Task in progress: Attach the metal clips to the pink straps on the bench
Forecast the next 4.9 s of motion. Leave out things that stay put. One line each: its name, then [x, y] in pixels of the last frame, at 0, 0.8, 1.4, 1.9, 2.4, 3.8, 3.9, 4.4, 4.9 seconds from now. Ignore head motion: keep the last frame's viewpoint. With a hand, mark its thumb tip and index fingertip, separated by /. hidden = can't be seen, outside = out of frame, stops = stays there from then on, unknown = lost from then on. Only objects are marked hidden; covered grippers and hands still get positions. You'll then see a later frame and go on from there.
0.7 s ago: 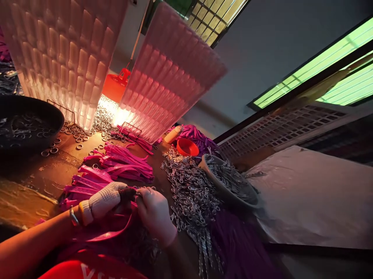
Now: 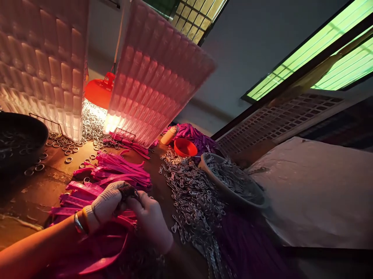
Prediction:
handful of metal rings: [124, 200] [93, 201] [98, 217] hidden hidden [113, 222] [113, 225] [110, 236] [106, 229]
pink strap: hidden [108, 193] [108, 258] [107, 261] [109, 260] [116, 256] [116, 256] hidden hidden
metal swivel clip: [135, 195] [114, 180] [118, 200] [124, 208] [130, 208] hidden hidden hidden hidden
metal swivel clip: hidden hidden hidden hidden hidden hidden [174, 223] [126, 221] [121, 224]
left hand: [132, 190]/[131, 193] [101, 185]/[107, 183] [111, 202]/[108, 211] [125, 213]/[120, 217] [127, 220]/[128, 221] [127, 201]/[129, 211] [127, 202]/[132, 212] [128, 227]/[117, 239] [118, 221]/[110, 237]
right hand: [134, 192]/[132, 197] [117, 179]/[116, 182] [123, 204]/[117, 197] [129, 213]/[126, 207] [134, 213]/[130, 207] [178, 218]/[179, 216] [179, 217]/[178, 217] [132, 223]/[127, 210] [122, 226]/[120, 231]

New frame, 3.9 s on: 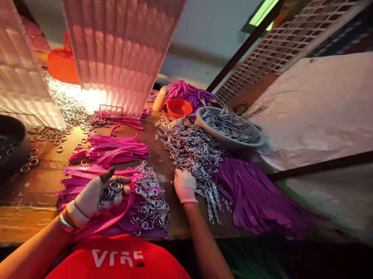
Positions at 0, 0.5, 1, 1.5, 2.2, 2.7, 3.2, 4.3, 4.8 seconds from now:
handful of metal rings: [111, 195] [107, 203] [105, 199] [106, 189] [96, 176] [94, 181] [96, 184] hidden hidden
pink strap: hidden hidden hidden hidden [110, 141] [100, 152] [102, 198] [103, 219] [114, 181]
metal swivel clip: [174, 181] [123, 189] [120, 193] [121, 182] hidden hidden hidden [131, 190] [146, 190]
left hand: [119, 173]/[127, 180] [122, 192]/[116, 204] [114, 190]/[111, 204] [117, 178]/[115, 184] [102, 163]/[103, 163] [104, 167]/[106, 170] [110, 170]/[113, 176] [132, 195]/[128, 204] [97, 176]/[103, 170]
right hand: [178, 174]/[176, 175] [126, 189]/[120, 179] [119, 193]/[118, 197] [119, 185]/[123, 188] [110, 141]/[113, 139] [103, 157]/[105, 159] [103, 214]/[101, 215] [129, 197]/[133, 190] [156, 187]/[161, 182]

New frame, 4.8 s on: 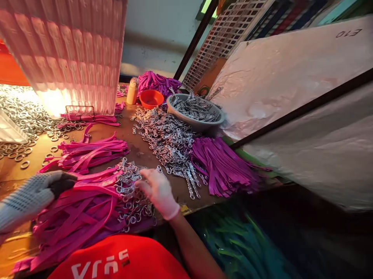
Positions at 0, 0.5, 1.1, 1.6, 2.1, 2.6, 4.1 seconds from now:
handful of metal rings: hidden [86, 204] [91, 212] [90, 192] [85, 186] [80, 179] hidden
pink strap: hidden hidden hidden hidden [92, 149] [100, 158] [91, 202]
metal swivel clip: [158, 173] [158, 172] [103, 191] [106, 178] [125, 171] [110, 169] [104, 194]
left hand: [69, 188]/[75, 181] [99, 187]/[103, 189] [102, 192]/[100, 201] [99, 177]/[101, 182] [123, 127]/[121, 127] [94, 160]/[94, 170] unknown
right hand: [137, 183]/[141, 177] [162, 175]/[161, 174] [103, 192]/[99, 187] [104, 180]/[100, 176] [124, 173]/[120, 174] [113, 171]/[105, 165] [99, 204]/[107, 195]

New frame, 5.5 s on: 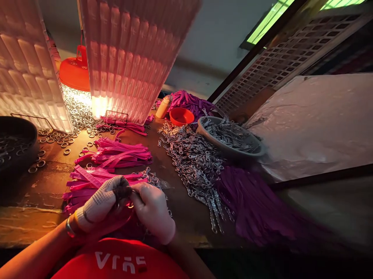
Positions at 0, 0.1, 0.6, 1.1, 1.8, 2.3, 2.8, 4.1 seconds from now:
handful of metal rings: [119, 201] [121, 198] hidden hidden hidden hidden [108, 177] [104, 204]
pink strap: hidden hidden [124, 149] [125, 168] [127, 175] [121, 200] hidden hidden
metal swivel clip: [131, 191] [132, 191] [143, 186] [147, 172] [134, 193] [129, 190] hidden hidden
left hand: [131, 189]/[126, 194] [133, 184]/[126, 191] [154, 143]/[151, 145] [144, 162]/[138, 169] [133, 195]/[133, 200] [124, 192]/[125, 197] [114, 165]/[118, 161] [113, 185]/[118, 187]
right hand: [133, 192]/[129, 193] [135, 191]/[134, 190] [143, 189]/[140, 190] [150, 173]/[146, 167] [136, 197]/[133, 181] [126, 190]/[129, 189] [190, 171]/[195, 170] [119, 182]/[120, 173]

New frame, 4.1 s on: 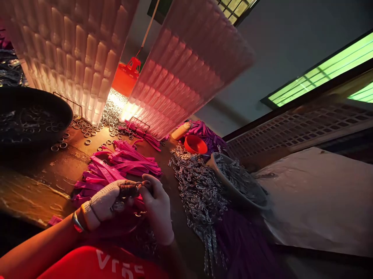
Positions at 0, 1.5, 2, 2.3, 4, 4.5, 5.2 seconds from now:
handful of metal rings: [121, 202] hidden hidden hidden hidden [139, 197] [136, 198]
pink strap: hidden hidden [135, 153] [140, 155] [137, 184] hidden hidden
metal swivel clip: [142, 185] [139, 193] [165, 189] [172, 191] [160, 204] hidden hidden
left hand: [134, 188]/[137, 191] [137, 190]/[131, 203] [162, 161]/[158, 164] [167, 165]/[165, 163] unknown
right hand: [142, 186]/[142, 178] [140, 194]/[139, 199] [169, 194]/[164, 188] [174, 195]/[169, 186] [163, 206]/[168, 202] [202, 195]/[201, 197] [145, 196]/[151, 185]

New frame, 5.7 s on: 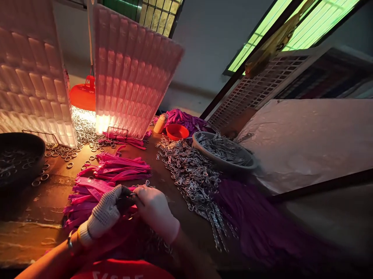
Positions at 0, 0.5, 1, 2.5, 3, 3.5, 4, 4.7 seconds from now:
handful of metal rings: [124, 198] [129, 192] hidden hidden hidden hidden [114, 197] [111, 208]
pink strap: hidden hidden [138, 168] [131, 195] [127, 200] [127, 196] hidden hidden
metal swivel clip: [133, 195] [140, 188] [165, 178] [140, 185] [139, 192] [140, 194] hidden hidden
left hand: [130, 201]/[132, 199] [139, 182]/[135, 185] [162, 178]/[162, 180] unknown
right hand: [134, 195]/[134, 198] [139, 193]/[135, 198] [166, 180]/[163, 174] [144, 188]/[140, 185] [137, 198]/[136, 187] [135, 202]/[142, 199] [190, 191]/[192, 189] [135, 199]/[130, 193]

